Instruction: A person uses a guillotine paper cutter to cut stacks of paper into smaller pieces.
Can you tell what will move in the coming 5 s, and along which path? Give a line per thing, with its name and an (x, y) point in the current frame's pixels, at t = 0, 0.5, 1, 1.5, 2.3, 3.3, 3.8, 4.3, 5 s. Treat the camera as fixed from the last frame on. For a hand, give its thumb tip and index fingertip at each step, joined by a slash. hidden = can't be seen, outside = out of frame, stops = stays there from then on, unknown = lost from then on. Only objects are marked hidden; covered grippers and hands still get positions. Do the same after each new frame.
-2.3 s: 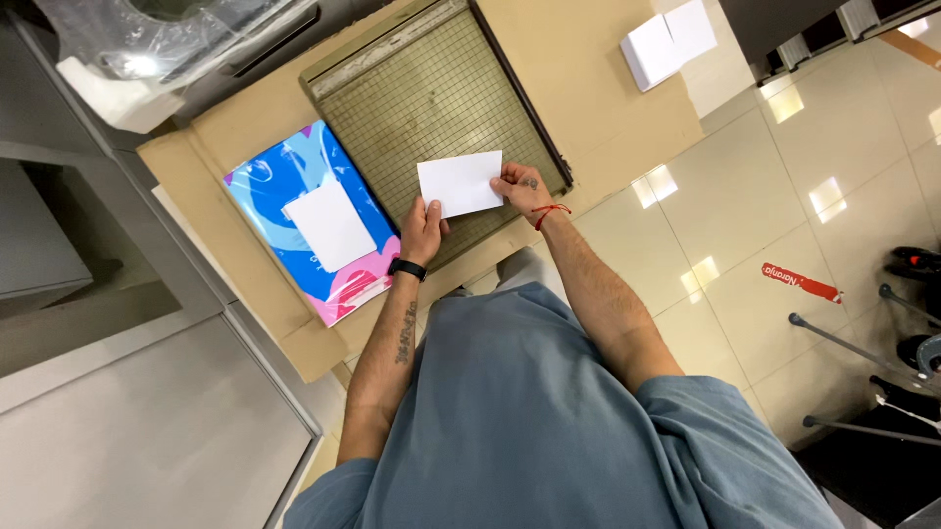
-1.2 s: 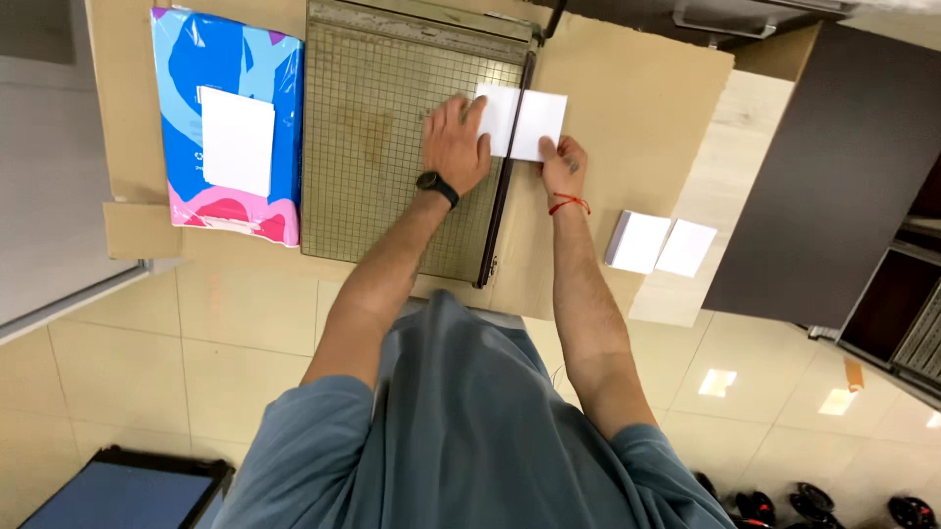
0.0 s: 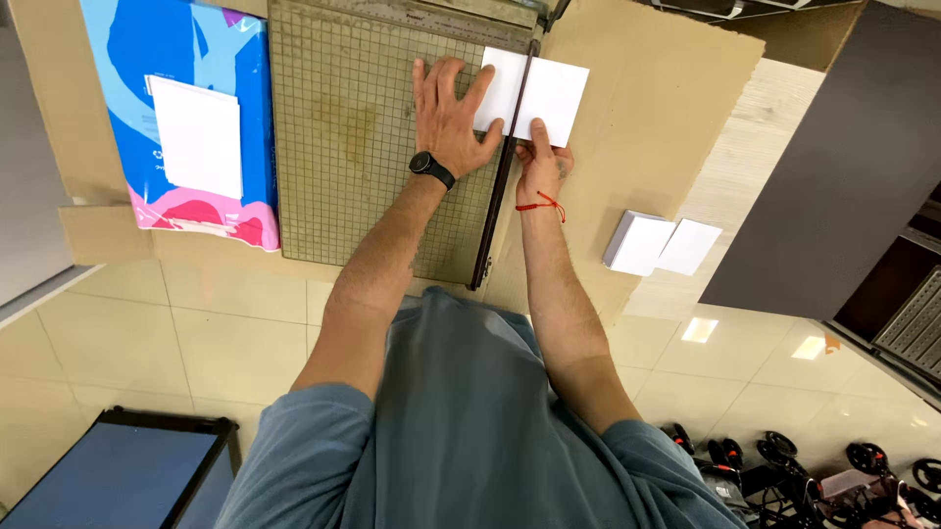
small stack of white paper: (531, 98) (532, 97) (531, 97) (530, 96) (531, 102) (531, 79) (535, 85) (536, 103) (532, 104)
black paper cutter blade arm: (559, 12) (559, 12) (559, 12) (559, 12) (559, 12) outside (481, 203) (509, 199) (505, 191)
left hand: (498, 120)/(490, 69) (500, 120)/(499, 78) (497, 118)/(499, 77) (502, 122)/(477, 57) (504, 120)/(510, 80) (512, 94)/(525, 40) (508, 102)/(520, 53) (512, 117)/(524, 73) (507, 118)/(520, 72)

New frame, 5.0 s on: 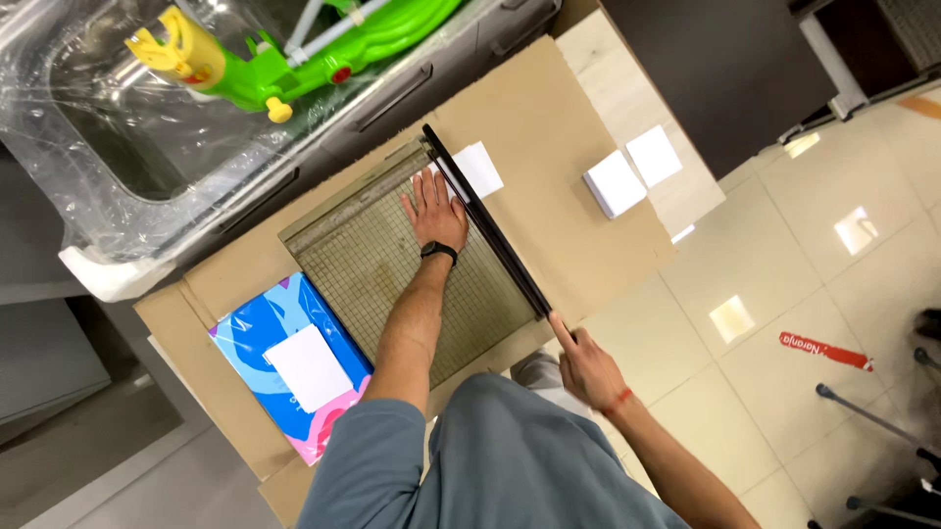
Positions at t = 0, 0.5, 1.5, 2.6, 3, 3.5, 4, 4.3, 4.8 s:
small stack of white paper: (460, 175) (449, 169) (452, 169) (519, 202) (605, 283) (536, 309) (430, 326) stops
black paper cutter blade arm: (493, 231) (419, 101) (418, 127) stops
left hand: (455, 195)/(439, 167) (446, 183)/(428, 158) (427, 188)/(425, 169) (514, 223)/(510, 193) (599, 305)/(598, 270) (519, 317)/(519, 316) (418, 340)/(417, 328) stops
right hand: (564, 357)/(551, 312) (409, 100)/(431, 69) (443, 81)/(443, 80) (610, 289)/(615, 302) (600, 294)/(601, 298) (546, 310)/(552, 311) (444, 321)/(435, 311) (438, 319)/(428, 318) (447, 326)/(455, 324)

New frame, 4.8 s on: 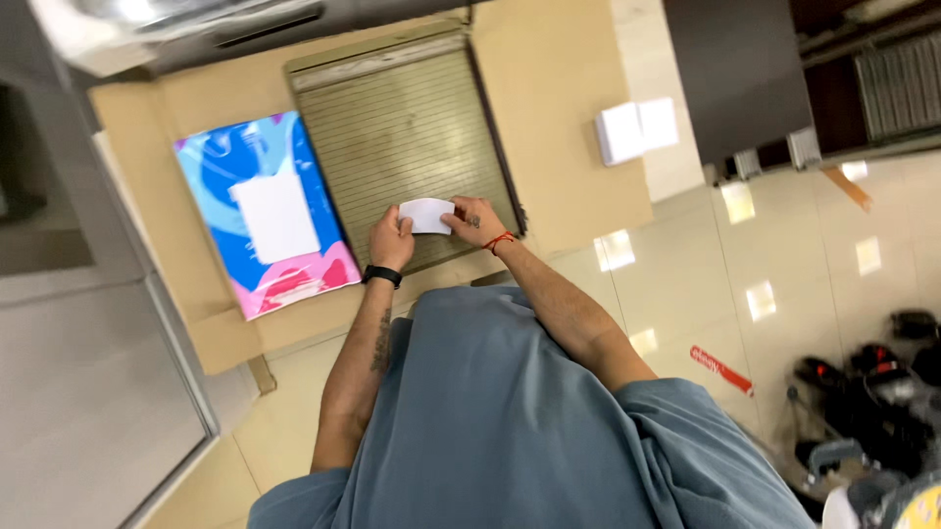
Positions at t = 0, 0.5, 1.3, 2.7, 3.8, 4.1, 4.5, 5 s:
small stack of white paper: (426, 216) (543, 195) (626, 132) (618, 131) stops
left hand: (408, 216)/(406, 213) (503, 204)/(499, 195) (498, 341)/(486, 345) (493, 349)/(483, 354) (448, 352)/(446, 350) (393, 307)/(403, 310) (343, 300)/(352, 299) (301, 288)/(306, 285)
right hand: (441, 216)/(449, 217) (559, 206)/(558, 211) (636, 143)/(633, 153) (627, 160)/(618, 165) (537, 186)/(544, 207) (420, 256)/(439, 266) (324, 254)/(322, 247) (314, 261)/(295, 232)

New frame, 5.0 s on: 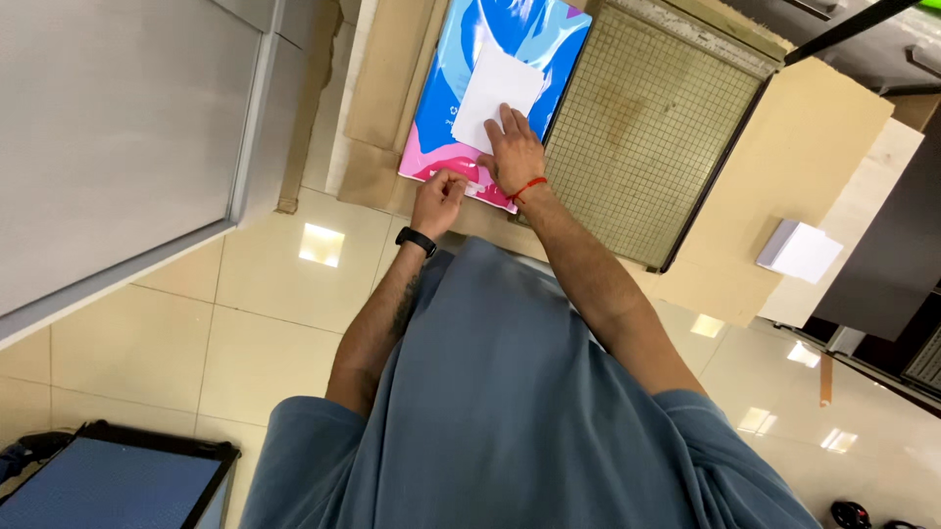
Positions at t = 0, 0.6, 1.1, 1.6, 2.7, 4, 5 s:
small stack of white paper: (497, 97) (493, 97) (498, 91) (500, 91) (499, 88) (609, 157) (633, 181)
left hand: (462, 181)/(467, 181) (460, 172)/(466, 171) (462, 172)/(468, 172) (462, 171)/(469, 170) (461, 170)/(467, 165) (578, 142)/(579, 139) (609, 153)/(616, 154)
right hand: (476, 159)/(485, 121) (491, 132)/(485, 99) (479, 149)/(487, 108) (499, 132)/(491, 96) (486, 153)/(495, 106) (623, 169)/(638, 167) (653, 199)/(664, 202)

